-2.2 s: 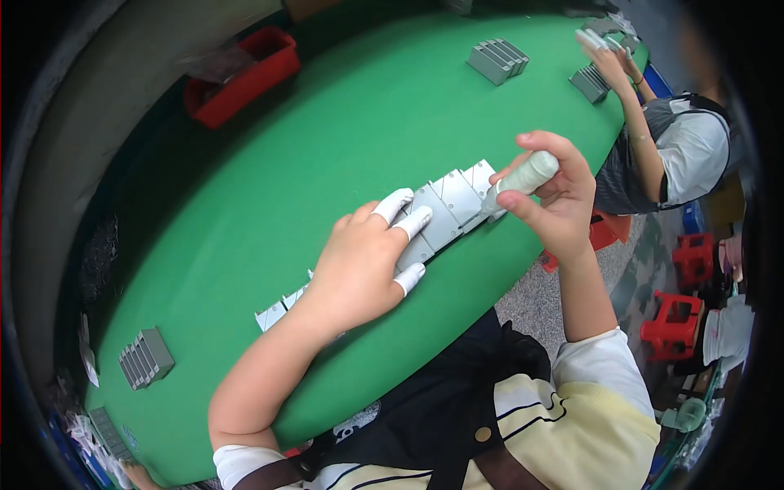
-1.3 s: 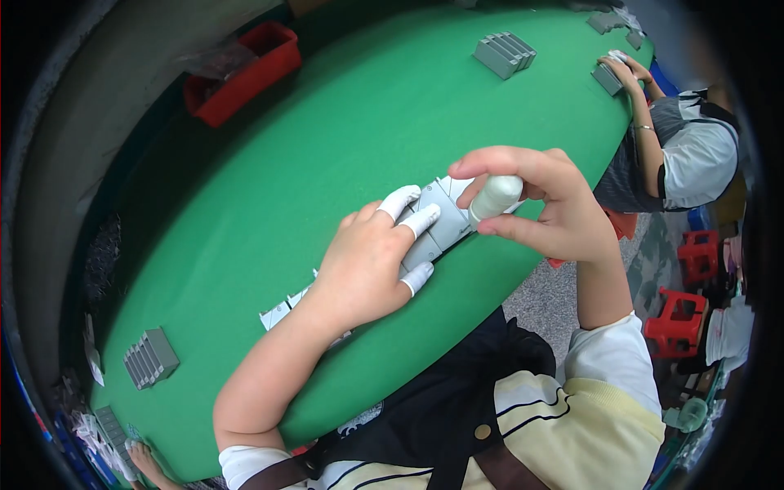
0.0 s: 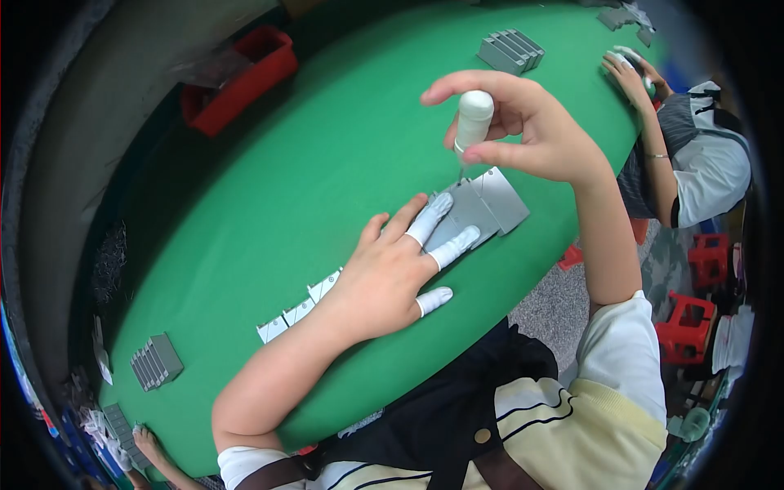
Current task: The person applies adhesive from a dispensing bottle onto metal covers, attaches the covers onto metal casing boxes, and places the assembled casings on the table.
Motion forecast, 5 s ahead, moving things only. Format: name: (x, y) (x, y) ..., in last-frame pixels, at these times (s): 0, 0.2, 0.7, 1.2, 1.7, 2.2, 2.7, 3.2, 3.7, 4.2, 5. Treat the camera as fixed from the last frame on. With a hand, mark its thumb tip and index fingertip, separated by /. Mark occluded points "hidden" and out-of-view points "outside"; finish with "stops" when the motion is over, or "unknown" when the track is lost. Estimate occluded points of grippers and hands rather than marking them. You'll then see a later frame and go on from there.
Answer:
white needle-tip dispensing bottle: (473, 124) (474, 128) (540, 168) (506, 177) (486, 208) (493, 170) (493, 173) (498, 191) (516, 199) (479, 193) (571, 187)
left hand: (441, 291)/(462, 238) (441, 292)/(471, 242) (434, 292)/(471, 245) (434, 294)/(447, 253) (431, 295)/(431, 265) (431, 294)/(452, 252) (427, 295)/(435, 263) (427, 295)/(431, 276) (426, 298)/(430, 281) (429, 296)/(436, 269) (428, 293)/(466, 245)
right hand: (467, 157)/(434, 98) (468, 163)/(436, 104) (502, 184)/(521, 120) (476, 200)/(484, 137) (468, 233)/(446, 181) (466, 197)/(471, 134) (466, 217)/(465, 154) (446, 179)/(462, 162) (468, 194)/(478, 195) (448, 227)/(447, 183) (551, 190)/(572, 144)

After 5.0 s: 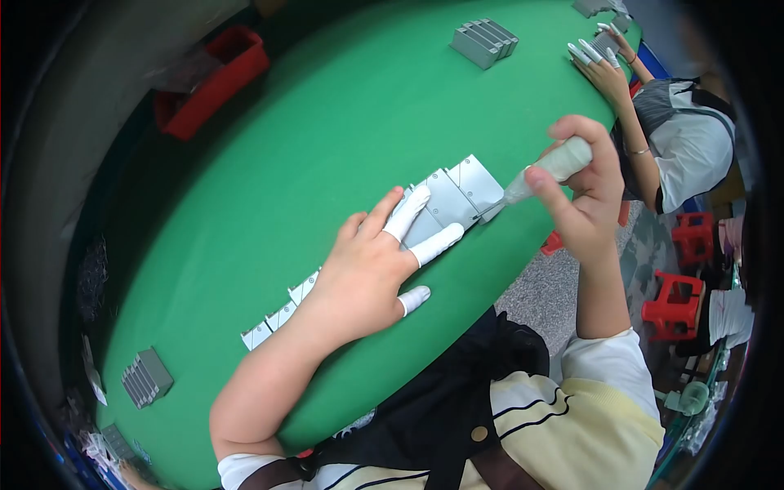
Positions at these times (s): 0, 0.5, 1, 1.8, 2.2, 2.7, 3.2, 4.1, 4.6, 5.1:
white needle-tip dispensing bottle: (551, 168) (524, 171) (518, 177) (524, 103) (506, 94) (499, 106) (501, 95) (511, 139) (504, 144) (576, 147)
left hand: (412, 286)/(448, 234) (411, 287)/(448, 234) (413, 288)/(450, 234) (463, 264)/(478, 211) (465, 258)/(486, 207) (456, 259)/(485, 209) (454, 259)/(485, 209) (444, 263)/(445, 238) (447, 265)/(439, 245) (452, 261)/(486, 209)
right hand: (531, 172)/(550, 125) (503, 184)/(513, 132) (498, 206)/(494, 146) (501, 112)/(510, 64) (486, 115)/(492, 70) (483, 129)/(479, 77) (478, 120)/(484, 65) (486, 156)/(498, 101) (480, 162)/(490, 114) (544, 150)/(575, 112)

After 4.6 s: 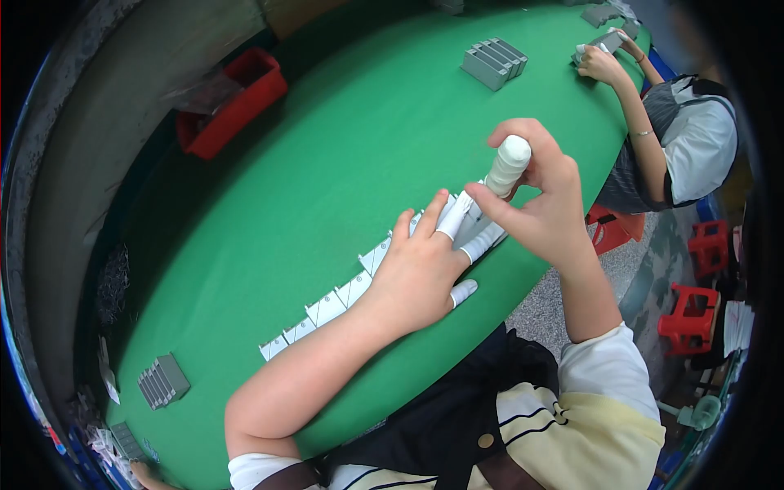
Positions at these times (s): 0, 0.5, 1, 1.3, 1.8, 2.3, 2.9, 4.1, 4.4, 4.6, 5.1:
white needle-tip dispensing bottle: (506, 168) (577, 166) (568, 175) (556, 188) (616, 184) (520, 202) (515, 173) (489, 202) (477, 219) (473, 224) (468, 228)
gray metal casing: (494, 208) (494, 208) (494, 208) (494, 208) (494, 208) (487, 202) (488, 198) (465, 207) (454, 222) (449, 228) (444, 231)
gray metal casing: (468, 228) (468, 228) (468, 228) (468, 228) (468, 228) (467, 204) (449, 236) stops
gray metal casing: hidden hidden hidden hidden hidden hidden (444, 247) (422, 290) stops
gray metal casing: (372, 260) (372, 260) (372, 260) (372, 260) (372, 260) hidden hidden (426, 291) (388, 333) stops
gray metal casing: (353, 289) (353, 289) (353, 289) (353, 289) (353, 289) (353, 289) (353, 289) (353, 289) (379, 300) (377, 298) (370, 305)
gray metal casing: (325, 309) (325, 309) (325, 309) (325, 309) (325, 309) hidden hidden hidden hidden hidden (337, 321)
left hand: (456, 283)/(450, 264) (462, 279)/(494, 229) (459, 279)/(491, 231) unknown
right hand: (484, 186)/(492, 139) (546, 171)/(576, 131) (536, 185)/(561, 142) (530, 207)/(542, 152) (596, 187)/(611, 156) (509, 212)/(515, 202) (497, 189)/(498, 173) (465, 231)/(468, 197) (457, 248)/(456, 212) (453, 254)/(455, 217) (448, 257)/(452, 223)

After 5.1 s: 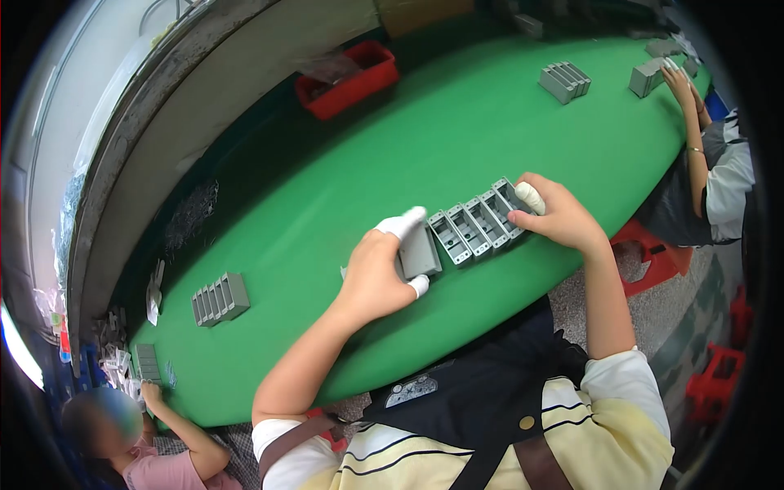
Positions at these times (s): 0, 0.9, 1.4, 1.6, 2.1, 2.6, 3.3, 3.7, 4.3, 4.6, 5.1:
white needle-tip dispensing bottle: (530, 197) (528, 197) (527, 198) (527, 197) (496, 226) (349, 225) (282, 214) (593, 65) (488, 138) (473, 238) (526, 233)
gray metal casing: (512, 201) (508, 202) (508, 203) (507, 201) (482, 226) (340, 231) (270, 251) stops
gray metal casing: (497, 212) (497, 212) (497, 212) (497, 212) (463, 232) (323, 241) (258, 258) stops
gray metal casing: (483, 222) (483, 222) (483, 222) (483, 222) (439, 239) (303, 252) (248, 264) stops
gray metal casing: (467, 232) (467, 232) (467, 232) (467, 232) (415, 244) (287, 261) (239, 271) stops
gray metal casing: (450, 239) (450, 239) (450, 239) (450, 239) (409, 247) (287, 262) (230, 278) stops
gray metal casing: (418, 250) (430, 248) (430, 248) (430, 248) (394, 252) (278, 268) (219, 286) stops
gray metal casing: (383, 265) (393, 266) (413, 258) (413, 258) (378, 260) (266, 279) hidden hidden (214, 292) stops
gray metal casing: (345, 274) (345, 274) (345, 274) (373, 283) (361, 261) hidden hidden hidden (208, 299) stops
gray metal casing: (578, 77) (578, 77) (578, 77) (578, 77) (578, 77) (578, 77) (578, 77) (578, 77) (474, 144) (453, 231) (481, 245)
gray metal casing: (570, 80) (570, 80) (570, 80) (570, 80) (570, 80) (570, 80) (570, 80) (570, 80) (466, 155) (440, 245) (440, 268)
gray metal casing: (561, 83) (561, 83) (561, 83) (561, 83) (561, 83) (561, 83) (561, 83) (561, 83) (457, 166) (426, 260) (421, 278)
gray metal casing: (552, 87) (552, 87) (552, 87) (552, 87) (552, 87) (552, 87) (552, 87) (552, 87) (447, 180) (411, 273) (372, 300)
left hand: (416, 277)/(414, 206) (394, 298)/(387, 219) (388, 311)/(379, 229) (387, 306)/(370, 238) (400, 291)/(376, 221) (287, 291)/(263, 245) (234, 305)/(212, 269) (236, 307)/(208, 268) (384, 319)/(355, 232) (435, 296)/(390, 207) (369, 318)/(383, 239)
right hand: (513, 216)/(518, 194) (507, 217)/(513, 195) (508, 218)/(515, 195) (508, 216)/(514, 194) (471, 246)/(489, 209) (332, 255)/(345, 211) (278, 231)/(284, 209) (561, 62)/(591, 63) (469, 161)/(486, 141) (453, 265)/(475, 239) (517, 246)/(520, 243)

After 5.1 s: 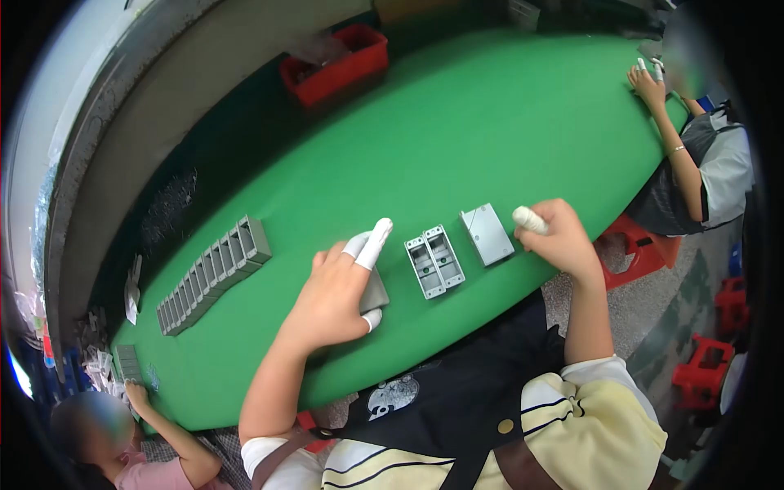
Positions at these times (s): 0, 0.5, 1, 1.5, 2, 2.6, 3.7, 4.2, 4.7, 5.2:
white needle-tip dispensing bottle: (530, 220) (473, 289) (495, 281) (521, 239) (531, 234) (545, 226) (400, 190) (384, 201) (395, 209) (392, 237)
gray metal casing: (488, 234) (488, 234) (488, 234) (485, 234) (489, 235) (427, 223) stops
gray metal casing: (445, 256) (445, 254) (450, 255) (458, 256) stops
gray metal casing: (425, 267) (421, 271) (396, 275) (431, 274) (435, 270) (421, 269) stops
gray metal casing: (372, 292) (375, 294) (377, 296) hidden hidden (398, 280) (418, 278) stops
left hand: (368, 311)/(384, 224) (424, 304)/(403, 234) (406, 305)/(389, 229) (456, 293)/(449, 217) (460, 285)/(454, 214) (409, 316)/(415, 225) (389, 273)/(404, 230) (387, 264)/(403, 229) stops
right hand: (521, 233)/(523, 230) (463, 297)/(458, 278) (472, 284)/(473, 274) (501, 242)/(515, 239) (511, 238)/(520, 235) (529, 233)/(537, 202) (389, 224)/(381, 171) (377, 231)/(362, 184) (376, 238)/(376, 198) (374, 271)/(367, 234)

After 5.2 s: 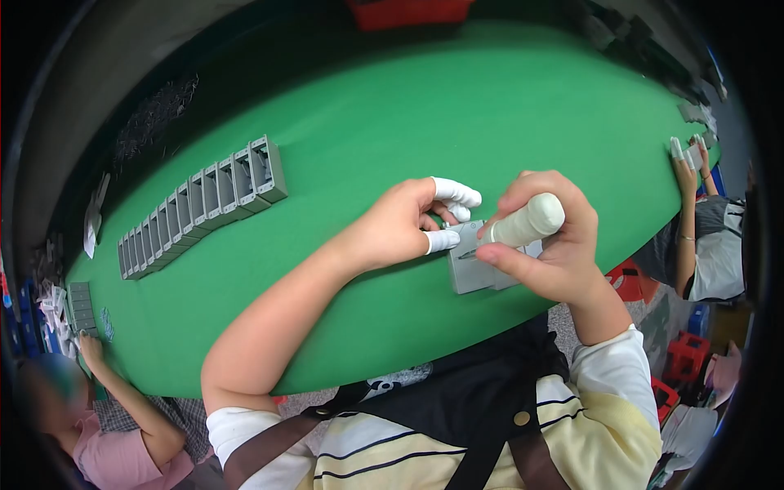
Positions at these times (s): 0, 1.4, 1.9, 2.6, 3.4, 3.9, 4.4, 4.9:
white needle-tip dispensing bottle: (524, 223) (506, 271) (510, 235) (522, 272) (529, 240) (565, 261) (540, 282) (545, 301)
left hand: (457, 236)/(473, 203) (458, 237)/(475, 210) (454, 235)/(474, 207) (439, 245)/(476, 212) (457, 243)/(473, 210) stops
right hand: (482, 256)/(494, 210) (477, 283)/(473, 260) (474, 243)/(486, 223) (443, 285)/(473, 265) (511, 271)/(535, 193) (551, 281)/(567, 225) (529, 309)/(531, 274) (527, 312)/(513, 301)

